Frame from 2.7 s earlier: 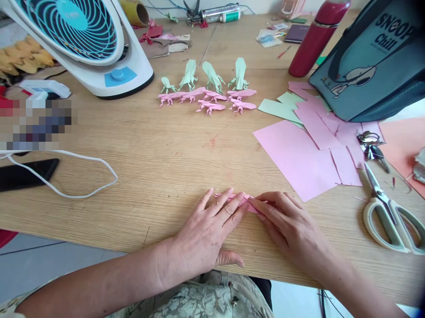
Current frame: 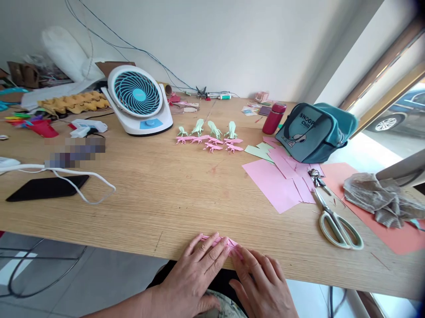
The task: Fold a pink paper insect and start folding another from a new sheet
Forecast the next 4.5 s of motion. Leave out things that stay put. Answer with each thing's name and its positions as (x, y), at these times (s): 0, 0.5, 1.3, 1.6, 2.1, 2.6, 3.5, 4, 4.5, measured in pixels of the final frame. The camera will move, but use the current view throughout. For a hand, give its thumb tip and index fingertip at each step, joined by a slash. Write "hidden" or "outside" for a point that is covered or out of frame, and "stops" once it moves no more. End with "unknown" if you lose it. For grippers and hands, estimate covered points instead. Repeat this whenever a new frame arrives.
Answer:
folded pink paper insect: (229, 243) (226, 256) (238, 210) (235, 213) (238, 214) (241, 216) stops
left hand: (222, 302)/(233, 248) (214, 285)/(227, 265) (234, 212)/(238, 211) (231, 215)/(235, 215) (236, 218)/(237, 219) (239, 216)/(234, 218) (241, 213)/(238, 219) stops
right hand: (235, 276)/(232, 254) (243, 279)/(231, 271) (247, 220)/(241, 215) (248, 227)/(240, 221) (247, 225)/(242, 227) (257, 227)/(254, 229) (249, 222)/(247, 227) (255, 226)/(254, 229) (254, 224)/(253, 227)

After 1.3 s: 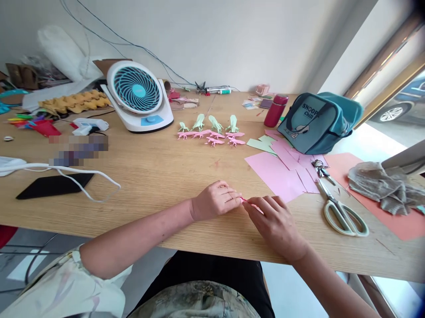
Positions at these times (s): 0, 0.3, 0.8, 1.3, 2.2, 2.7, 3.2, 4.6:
right hand: (252, 210)/(245, 205) (253, 217)/(244, 211) (251, 214)/(246, 217) (262, 216)/(258, 219) (253, 212)/(252, 216) (260, 215)/(258, 218) (258, 213)/(257, 216) (258, 225)/(248, 211)

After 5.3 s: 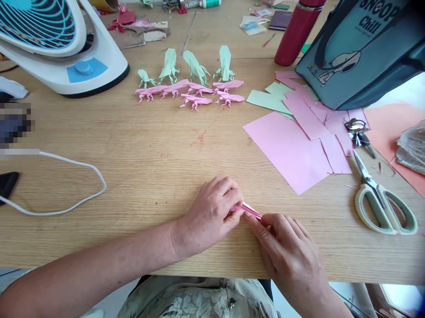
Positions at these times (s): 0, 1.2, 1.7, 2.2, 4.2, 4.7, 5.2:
folded pink paper insect: (243, 207) (231, 201) (233, 202) (233, 201) (230, 204) (234, 205) (238, 205)
left hand: (239, 206)/(240, 209) (242, 266)/(253, 210) (243, 268)/(251, 209) (243, 270)/(249, 210) (238, 263)/(246, 213) stops
right hand: (261, 233)/(248, 216) (264, 219)/(262, 224) (276, 229)/(269, 227) (269, 242)/(254, 218) unknown

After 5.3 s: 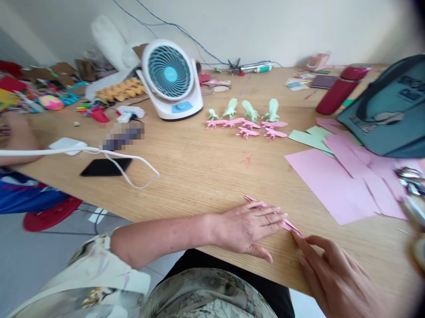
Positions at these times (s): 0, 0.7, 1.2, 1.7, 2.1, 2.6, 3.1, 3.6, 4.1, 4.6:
folded pink paper insect: (274, 214) (268, 208) (270, 210) (272, 222) (270, 222) (272, 229) (274, 235) (285, 240) (288, 194) (274, 192)
left hand: (276, 260)/(286, 222) (275, 268)/(290, 222) (280, 266)/(291, 222) (272, 283)/(292, 235) (275, 284)/(288, 234) (269, 293)/(292, 244) (267, 235)/(268, 224) (279, 236)/(280, 233) (303, 210)/(295, 206) (286, 201)/(279, 200)
right hand: (303, 261)/(295, 234) (292, 248)/(289, 223) (296, 248)/(290, 224) (293, 271)/(298, 238) (292, 270)/(296, 238) (288, 283)/(295, 253) (288, 282)/(294, 255) (294, 256)/(293, 266) (286, 211)/(285, 221) (275, 201)/(272, 222)

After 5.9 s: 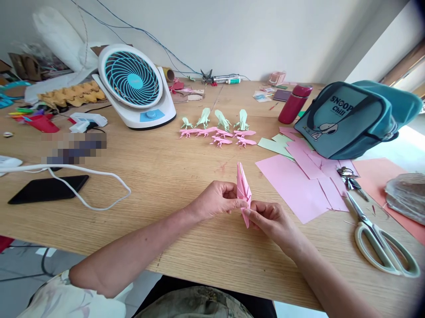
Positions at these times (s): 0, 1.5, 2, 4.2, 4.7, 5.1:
folded pink paper insect: (244, 194) (241, 187) (237, 186) (239, 180) (231, 180) (230, 182)
white-handled scissors: (369, 228) (369, 228) (369, 228) (313, 237) (253, 259) (250, 257)
left hand: (254, 206)/(243, 205) (254, 208)/(243, 203) (253, 201)/(243, 201) (242, 186)/(236, 191) (230, 181)/(228, 191) (230, 183)/(226, 193)
right hand: (241, 210)/(251, 228) (241, 213)/(252, 221) (238, 215)/(249, 222) (306, 250)/(303, 235) (259, 280)/(246, 273) unknown

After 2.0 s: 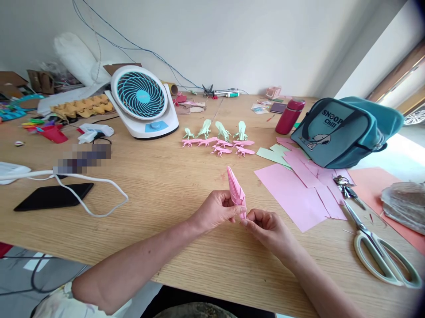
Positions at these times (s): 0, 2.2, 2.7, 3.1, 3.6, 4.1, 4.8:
folded pink paper insect: (237, 194) (239, 188) (231, 188) (230, 190) stops
white-handled scissors: (367, 236) (312, 245) (251, 266) (249, 264) (246, 262) (243, 259) (246, 253)
left hand: (252, 209)/(243, 209) (242, 194)/(236, 199) (230, 189)/(228, 199) (230, 191)/(227, 201) (230, 192)/(227, 203) (230, 192)/(226, 202) (231, 195)/(228, 206)
right hand: (238, 223)/(249, 231) (306, 259)/(302, 244) (259, 287)/(246, 283) unknown

